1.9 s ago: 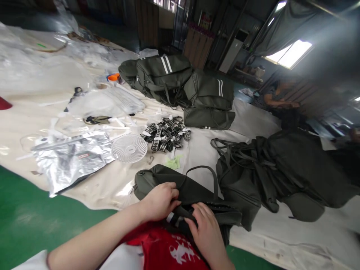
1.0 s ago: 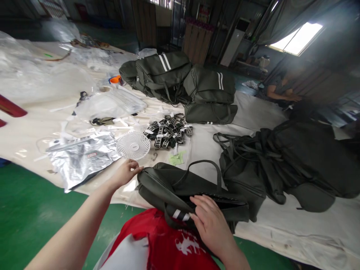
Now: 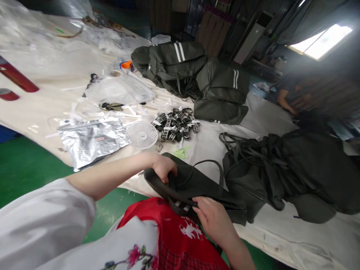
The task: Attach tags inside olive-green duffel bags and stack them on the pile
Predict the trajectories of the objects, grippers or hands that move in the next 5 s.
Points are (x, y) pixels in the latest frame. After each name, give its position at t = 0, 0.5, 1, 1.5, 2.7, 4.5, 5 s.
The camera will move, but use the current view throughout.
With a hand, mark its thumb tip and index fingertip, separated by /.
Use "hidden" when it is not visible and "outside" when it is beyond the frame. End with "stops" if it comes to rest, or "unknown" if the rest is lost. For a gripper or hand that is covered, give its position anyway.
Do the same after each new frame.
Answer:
olive-green duffel bag with patterned lining: (192, 191) (196, 189) (192, 186) (188, 187) (188, 178) (195, 177) (189, 177)
left hand: (165, 186)/(176, 181) (169, 193)/(176, 188) (178, 161)/(178, 168) (177, 169)/(177, 176) (176, 162)/(179, 169) (192, 145)/(190, 144) (189, 146)/(188, 144)
right hand: (196, 209)/(192, 208) (212, 204)/(207, 208) (201, 200)/(208, 212) (180, 183)/(179, 186) (199, 165)/(196, 170) (194, 179)/(190, 178) (193, 175)/(191, 174)

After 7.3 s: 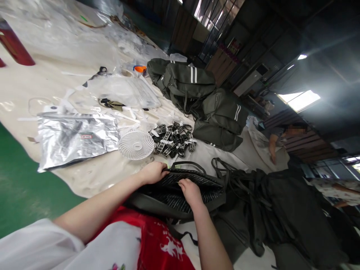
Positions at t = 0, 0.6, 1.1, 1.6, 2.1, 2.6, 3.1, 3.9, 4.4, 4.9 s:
left hand: (168, 172)/(164, 173) (169, 173)/(164, 175) (169, 175)/(165, 179) (123, 171)/(124, 174) (120, 188)/(121, 188) (145, 170)/(150, 169) (160, 163)/(161, 166) (182, 225)/(184, 232) (174, 197)/(186, 183) (173, 176)/(168, 172)
right hand: (180, 185)/(178, 185) (187, 188)/(187, 189) (175, 192)/(174, 200) (168, 198)/(174, 210) (166, 202)/(171, 214) (168, 202)/(172, 214) (173, 200)/(175, 214) (189, 187)/(182, 187) (218, 184)/(211, 177) (190, 193)/(186, 198)

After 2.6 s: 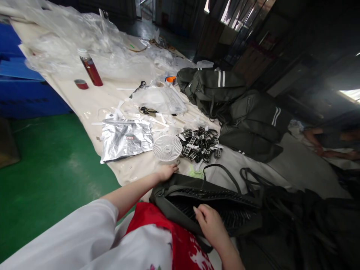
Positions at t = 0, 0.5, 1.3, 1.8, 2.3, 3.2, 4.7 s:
olive-green duffel bag with patterned lining: (205, 208) (204, 207) (207, 203) (209, 204) (206, 200) (203, 202) (205, 203)
left hand: (172, 171)/(177, 170) (187, 166)/(187, 169) (214, 236)/(216, 244) (201, 203)/(215, 191) (199, 181)/(194, 176) (190, 195)/(193, 193) (192, 191)/(196, 188)
right hand: (196, 207)/(200, 221) (201, 207)/(203, 222) (221, 196)/(212, 195) (254, 198)/(244, 189) (217, 203)/(213, 207) (200, 194)/(196, 193) (200, 189)/(198, 196)

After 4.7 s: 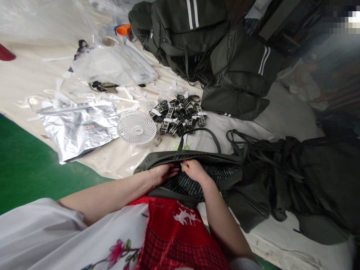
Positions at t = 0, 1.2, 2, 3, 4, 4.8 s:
right hand: (182, 164)/(181, 171) (187, 164)/(182, 167) (185, 166)/(187, 175) (185, 167)/(185, 174) (180, 171)/(179, 175) (183, 180)/(176, 176)

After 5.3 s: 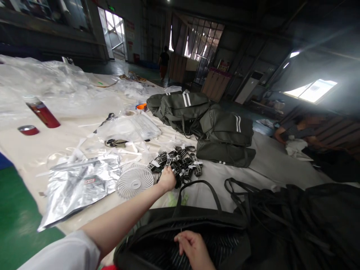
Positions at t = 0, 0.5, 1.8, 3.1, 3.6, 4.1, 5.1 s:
olive-green duffel bag with patterned lining: (184, 238) hidden (182, 249) stops
black-and-white printed strap tag: (169, 171) (171, 181) (162, 251) (160, 247) (161, 250) (164, 252) (165, 252)
left hand: (175, 177)/(174, 170) (177, 174)/(174, 173) (164, 264)/(165, 262) (161, 259)/(162, 256) (163, 260)/(164, 255) (163, 260)/(165, 253) (159, 256)/(165, 250)

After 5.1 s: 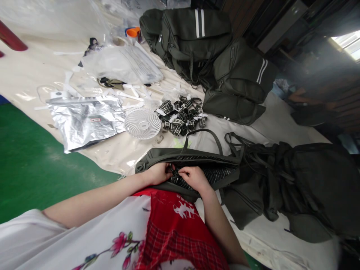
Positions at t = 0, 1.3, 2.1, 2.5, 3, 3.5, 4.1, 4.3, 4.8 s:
left hand: (170, 174)/(174, 172) (170, 173)/(173, 171) (168, 173)/(173, 172) (169, 172)/(172, 170) (174, 173)/(169, 171) (173, 173)/(169, 175) (175, 174)/(173, 178) (179, 168)/(177, 175) (181, 172)/(179, 169)
right hand: (181, 173)/(177, 173) (181, 171)/(179, 170) (182, 171)/(178, 170) (180, 172)/(178, 171) (178, 172)/(175, 170) (178, 172)/(176, 171) (188, 172)/(185, 165) (185, 170)/(185, 169) (184, 174)/(182, 174)

